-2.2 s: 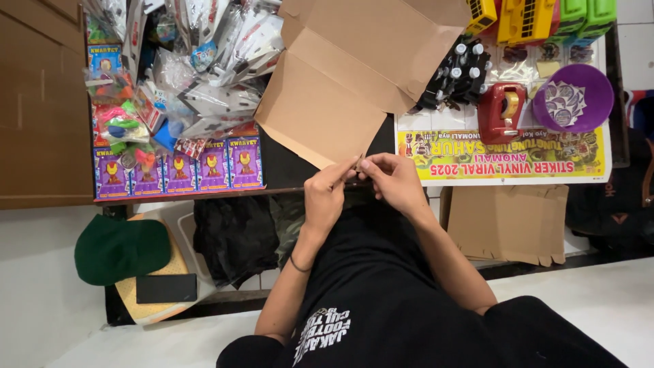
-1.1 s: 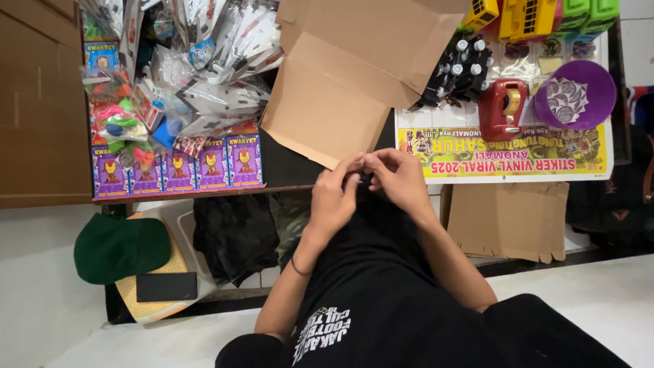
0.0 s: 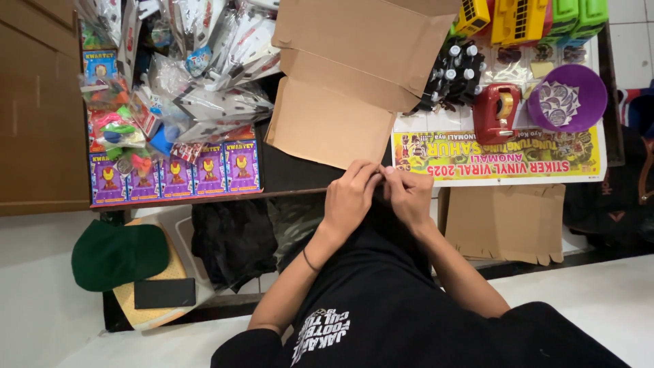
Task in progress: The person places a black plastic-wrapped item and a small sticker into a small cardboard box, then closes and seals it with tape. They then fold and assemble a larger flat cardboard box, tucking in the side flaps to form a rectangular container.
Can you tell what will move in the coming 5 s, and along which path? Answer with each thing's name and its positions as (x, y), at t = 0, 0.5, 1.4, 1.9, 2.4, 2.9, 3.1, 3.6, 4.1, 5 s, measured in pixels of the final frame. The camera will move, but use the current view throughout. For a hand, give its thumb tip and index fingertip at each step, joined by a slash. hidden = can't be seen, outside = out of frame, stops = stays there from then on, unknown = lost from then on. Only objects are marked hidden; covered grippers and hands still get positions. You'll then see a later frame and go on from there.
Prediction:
brown cardboard box: (349, 74) (350, 75) (354, 97) (302, 134) (289, 131) (296, 116) stops
left hand: (383, 176)/(380, 167) (381, 173)/(379, 171) (355, 201)/(339, 199) (219, 177)/(223, 155) (204, 84)/(232, 60) (369, 189)/(373, 162) (388, 205)/(384, 158) (376, 178)/(369, 175) (363, 157)/(372, 162) (374, 164)/(383, 150)
right hand: (388, 166)/(384, 196) (400, 159)/(386, 175) (404, 142)/(411, 143) (420, 164)/(425, 160) (388, 155)/(387, 148) (385, 155)/(390, 142) (383, 156)/(388, 143) stops

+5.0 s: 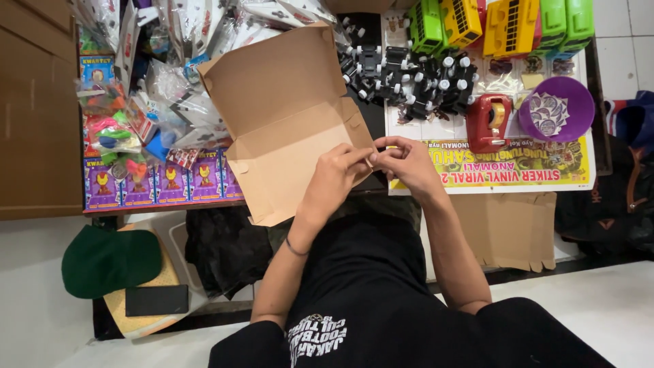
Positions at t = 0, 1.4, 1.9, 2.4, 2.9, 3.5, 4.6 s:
left hand: (367, 167)/(376, 154) (374, 165)/(370, 150) (372, 169)/(368, 147) (371, 165)/(363, 160) (371, 165)/(364, 148) (368, 168)/(374, 160) (344, 95)/(347, 94)
right hand: (374, 161)/(378, 147) (373, 152)/(385, 145) (370, 156)/(376, 147) (378, 154)/(376, 147) (373, 158)/(371, 151) (367, 160)/(369, 155) (363, 120)/(363, 120)

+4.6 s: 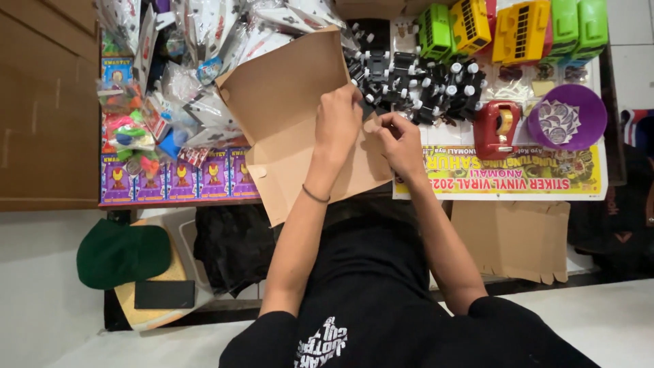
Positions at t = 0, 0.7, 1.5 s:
left hand: (357, 103)/(360, 102) (373, 126)/(363, 113) (371, 125)/(369, 116)

